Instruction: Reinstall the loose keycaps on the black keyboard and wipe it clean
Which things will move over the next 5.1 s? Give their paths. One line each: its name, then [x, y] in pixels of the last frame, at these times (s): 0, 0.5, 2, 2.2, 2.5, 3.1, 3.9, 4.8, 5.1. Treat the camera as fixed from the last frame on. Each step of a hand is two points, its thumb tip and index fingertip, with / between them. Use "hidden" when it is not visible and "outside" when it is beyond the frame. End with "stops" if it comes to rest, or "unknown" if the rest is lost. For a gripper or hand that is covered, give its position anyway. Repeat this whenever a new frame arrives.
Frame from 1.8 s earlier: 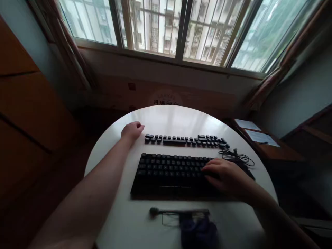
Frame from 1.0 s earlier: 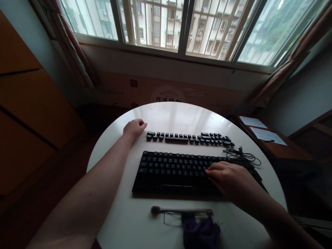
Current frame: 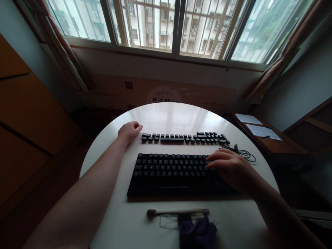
small black keycap: hidden hidden [211, 136] [216, 158] [214, 168] [212, 172] [212, 174] [214, 173] hidden
right hand: [216, 164]/[207, 170] [215, 167]/[205, 175] [213, 138]/[208, 134] [219, 162]/[212, 158] [220, 171]/[213, 167] [218, 176]/[211, 173] [215, 177]/[212, 178] [215, 173]/[215, 177] [221, 163]/[219, 167]

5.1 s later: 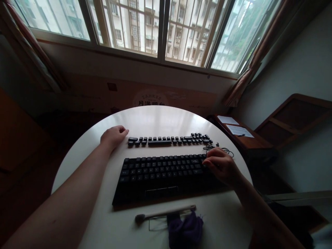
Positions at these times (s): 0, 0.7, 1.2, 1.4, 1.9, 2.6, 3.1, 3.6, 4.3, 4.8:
small black keycap: hidden hidden hidden hidden hidden [188, 132] [190, 125] [230, 170] [221, 168] hidden
right hand: [205, 162]/[204, 166] [203, 169]/[198, 172] [202, 154]/[200, 157] [200, 136]/[199, 137] [192, 133]/[191, 131] [186, 132]/[186, 129] [189, 125]/[189, 125] [234, 174]/[232, 168] [223, 170]/[220, 166] [223, 173]/[218, 165]

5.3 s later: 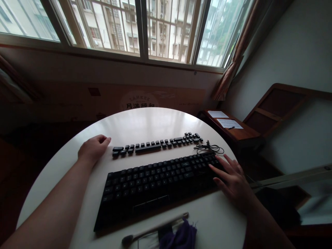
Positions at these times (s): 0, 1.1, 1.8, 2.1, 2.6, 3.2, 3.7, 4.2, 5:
small black keycap: hidden hidden [185, 134] [190, 127] [218, 160] [216, 165] stops
right hand: [215, 178]/[211, 164] [192, 131]/[190, 131] [185, 131]/[185, 130] [192, 128]/[191, 127] [221, 167]/[217, 164] [219, 167]/[215, 166] [219, 166]/[216, 168] [218, 169]/[215, 170] [220, 168]/[216, 166]

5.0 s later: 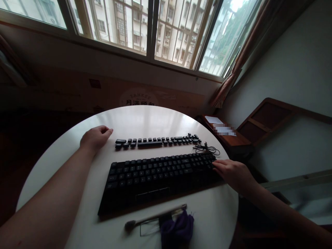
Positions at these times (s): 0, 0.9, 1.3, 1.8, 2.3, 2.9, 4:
small black keycap: hidden hidden hidden hidden hidden [209, 153] [214, 164]
right hand: [216, 168]/[213, 166] [229, 170]/[212, 160] [219, 169]/[208, 169] [192, 129]/[193, 127] unknown

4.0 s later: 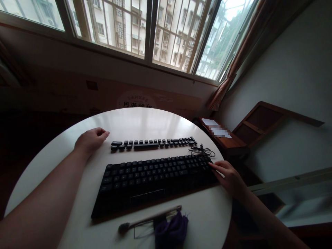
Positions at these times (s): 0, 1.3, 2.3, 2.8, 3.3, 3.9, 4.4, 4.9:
left hand: [109, 133]/[106, 136] [109, 133]/[105, 136] [109, 133]/[106, 136] [107, 135]/[106, 138] [107, 136]/[104, 140] [111, 140]/[111, 140] [115, 145]/[115, 145] [116, 144]/[117, 142]
right hand: [214, 169]/[208, 163] [215, 167]/[211, 162] [215, 178]/[213, 163] [216, 177]/[214, 162] [180, 147]/[174, 144] [180, 155]/[176, 154] [181, 153]/[177, 151] [183, 153]/[178, 151]

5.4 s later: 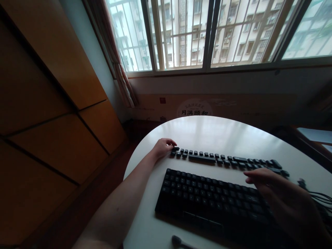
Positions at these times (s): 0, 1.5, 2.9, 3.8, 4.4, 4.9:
wide black keycap: [176, 149] [177, 141] [170, 204] [169, 200] stops
left hand: [172, 147]/[177, 146] [175, 142]/[177, 139] [165, 201]/[171, 200] [163, 200]/[166, 196] [165, 200]/[170, 199] [165, 206]/[168, 202]
right hand: [255, 184]/[246, 175] [248, 178]/[241, 173] [249, 178]/[241, 172] [250, 181]/[241, 175] [249, 181]/[240, 176] [247, 183]/[238, 176]

